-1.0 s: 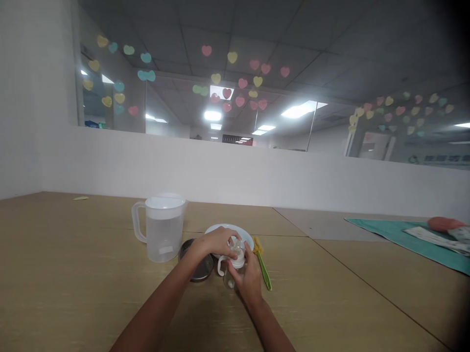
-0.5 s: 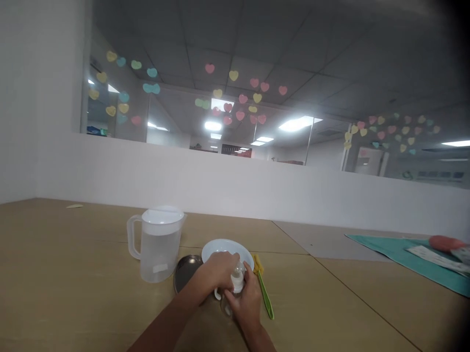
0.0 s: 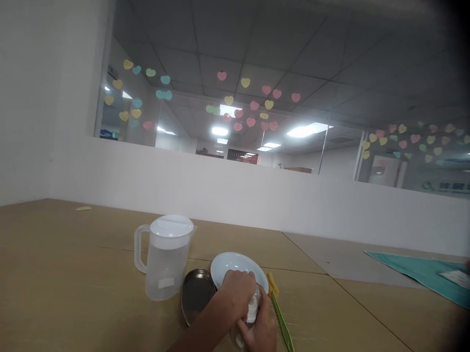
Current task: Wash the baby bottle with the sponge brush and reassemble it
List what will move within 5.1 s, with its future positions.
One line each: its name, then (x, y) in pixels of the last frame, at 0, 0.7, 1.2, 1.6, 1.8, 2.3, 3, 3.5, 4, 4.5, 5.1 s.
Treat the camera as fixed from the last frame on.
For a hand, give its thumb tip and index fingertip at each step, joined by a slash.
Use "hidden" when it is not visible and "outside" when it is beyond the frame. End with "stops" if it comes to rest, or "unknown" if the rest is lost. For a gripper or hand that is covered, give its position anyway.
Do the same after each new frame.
clear bottle cap: (254, 297) (255, 295) (255, 301) (255, 302) (251, 276) hidden hidden hidden hidden hidden hidden
white screw ring with nipple: (252, 311) (251, 313) (252, 316) (252, 317) (249, 308) (249, 303) (250, 310) (250, 307) (255, 280) (256, 286) (261, 259)
clear baby bottle with white handles: (243, 330) (248, 331) (251, 337) (251, 337) (250, 334) (248, 330) (243, 336) (244, 337) (244, 337) (250, 341) (251, 338)
left hand: (244, 322)/(250, 284) (259, 322)/(263, 288) (257, 331)/(264, 295) (258, 328)/(266, 295) (261, 301)/(259, 268) (245, 280)/(233, 273) (248, 308)/(261, 293) (252, 298)/(252, 292) (253, 264)/(244, 268) (257, 277)/(257, 274) (260, 252)/(259, 255)
right hand: (239, 307)/(256, 283) (244, 307)/(260, 283) (242, 310)/(259, 284) (241, 311)/(260, 283) (240, 309)/(258, 282) (239, 309)/(256, 283) (241, 308)/(257, 284) (239, 309)/(256, 287) (240, 311)/(254, 291) (247, 308)/(269, 286) (250, 256)/(249, 249)

